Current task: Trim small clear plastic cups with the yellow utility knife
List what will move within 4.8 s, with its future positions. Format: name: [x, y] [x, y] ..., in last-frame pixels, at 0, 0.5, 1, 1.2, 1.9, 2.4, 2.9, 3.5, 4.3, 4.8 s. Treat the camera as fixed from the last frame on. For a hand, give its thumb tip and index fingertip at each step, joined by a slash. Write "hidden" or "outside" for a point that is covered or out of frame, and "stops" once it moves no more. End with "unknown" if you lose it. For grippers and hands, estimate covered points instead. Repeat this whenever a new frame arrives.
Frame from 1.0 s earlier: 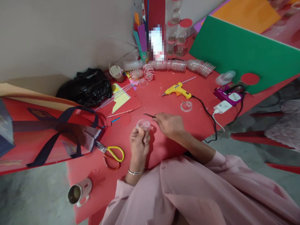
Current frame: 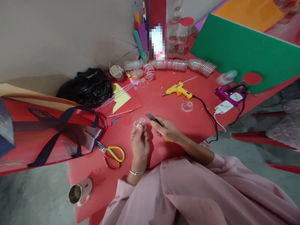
yellow utility knife: [158, 123] [161, 132] [160, 133] [160, 134] [158, 123] [154, 126] [157, 127] [157, 129] [159, 132] [160, 132]
left hand: [141, 125]/[142, 122] [142, 125]/[144, 122] [148, 126]/[149, 126] [147, 127]/[148, 125] [147, 125]/[149, 125] [141, 125]/[142, 123] [141, 126]/[142, 125] [145, 127]/[142, 127] [148, 130]/[142, 131] [152, 130]/[144, 134]
right hand: [151, 123]/[151, 126] [156, 118]/[152, 125] [154, 120]/[153, 128] [153, 120]/[154, 130] [155, 123]/[153, 123] [155, 129]/[152, 124] [156, 130]/[154, 123] [158, 131]/[152, 124] [160, 135]/[152, 128] [161, 135]/[153, 128]

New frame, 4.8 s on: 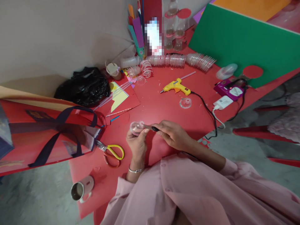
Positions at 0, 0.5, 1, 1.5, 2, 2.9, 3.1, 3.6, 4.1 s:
small clear plastic cup: [137, 128] [136, 127] [138, 128] [139, 129] [140, 131] [140, 137] [139, 133] [138, 131] [138, 134]
yellow utility knife: [157, 129] [157, 131] [159, 127] [158, 132] [158, 132] [163, 121] [165, 121] [157, 133] [157, 133]
left hand: [149, 128]/[142, 132] [147, 129]/[140, 132] [147, 131]/[140, 133] [148, 133]/[141, 137] [147, 136]/[141, 138] [144, 143]/[140, 142] [143, 139]/[140, 141] [146, 136]/[141, 138] [145, 141]/[142, 139]
right hand: [158, 132]/[150, 126] [158, 134]/[150, 128] [161, 130]/[154, 124] [159, 134]/[152, 127] [159, 134]/[153, 128] [162, 125]/[159, 118] [166, 124]/[160, 116] [155, 136]/[153, 132] [155, 133]/[154, 129]

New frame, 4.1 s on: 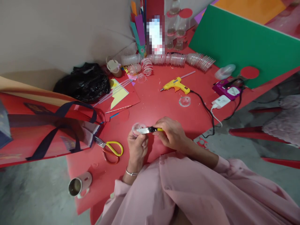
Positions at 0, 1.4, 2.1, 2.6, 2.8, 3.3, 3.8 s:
yellow utility knife: [157, 129] [157, 128] [160, 129] [162, 128] [162, 128] [170, 117] [157, 130]
left hand: [145, 136]/[142, 134] [144, 131]/[141, 133] [143, 134]/[139, 134] [142, 132]/[139, 133] [143, 133]/[139, 135] [144, 139]/[139, 140] [142, 134]/[138, 137]
right hand: [155, 129]/[154, 125] [155, 132]/[153, 127] [158, 133]/[156, 129] [161, 131]/[160, 127] [160, 132]/[158, 128] [166, 120]/[165, 117] [159, 130]/[158, 132]

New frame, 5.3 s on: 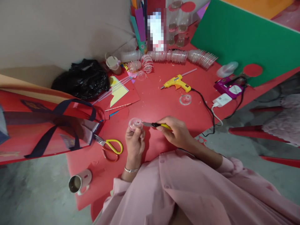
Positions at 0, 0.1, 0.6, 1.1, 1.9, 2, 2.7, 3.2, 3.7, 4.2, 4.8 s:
small clear plastic cup: [135, 124] [137, 124] [138, 124] [138, 123] [139, 126] [138, 125] [142, 133] [131, 141] [134, 140] [134, 136] [134, 135]
yellow utility knife: [160, 125] [160, 126] [159, 127] [160, 126] [163, 122] [164, 123] [169, 133] [158, 140] [160, 147] [161, 142] [156, 138]
left hand: [140, 127]/[139, 129] [141, 128]/[140, 129] [143, 128]/[140, 128] [143, 127]/[140, 128] [143, 130]/[140, 131] [142, 129]/[140, 131] [144, 139]/[144, 139] [133, 146]/[135, 140] [131, 143]/[136, 140] [137, 142]/[136, 140] [135, 139]/[134, 139]
right hand: [159, 127]/[157, 125] [158, 128]/[156, 126] [161, 123]/[160, 131] [159, 127]/[156, 127] [159, 125]/[159, 122] [160, 127]/[159, 123] [165, 136]/[163, 131] [154, 143]/[154, 136] [160, 144]/[157, 145] [157, 145]/[155, 140] [157, 143]/[151, 134]

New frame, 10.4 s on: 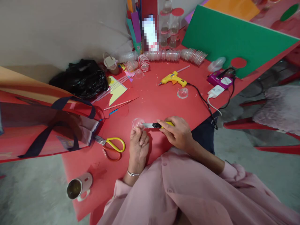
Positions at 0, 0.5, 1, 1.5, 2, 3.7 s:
small clear plastic cup: [138, 124] [140, 124] [138, 122] [142, 120] [144, 120] [142, 113]
yellow utility knife: [163, 125] [164, 125] [166, 120] [165, 118] [166, 117] [168, 125]
left hand: [140, 128]/[140, 129] [140, 128]/[140, 130] [138, 124]/[139, 124] [143, 123]/[143, 123] [144, 124]/[145, 127] [152, 140]/[147, 126]
right hand: [161, 130]/[157, 122] [164, 129]/[159, 121] [164, 124]/[162, 115] [165, 123]/[162, 115] [164, 121]/[163, 114] unknown

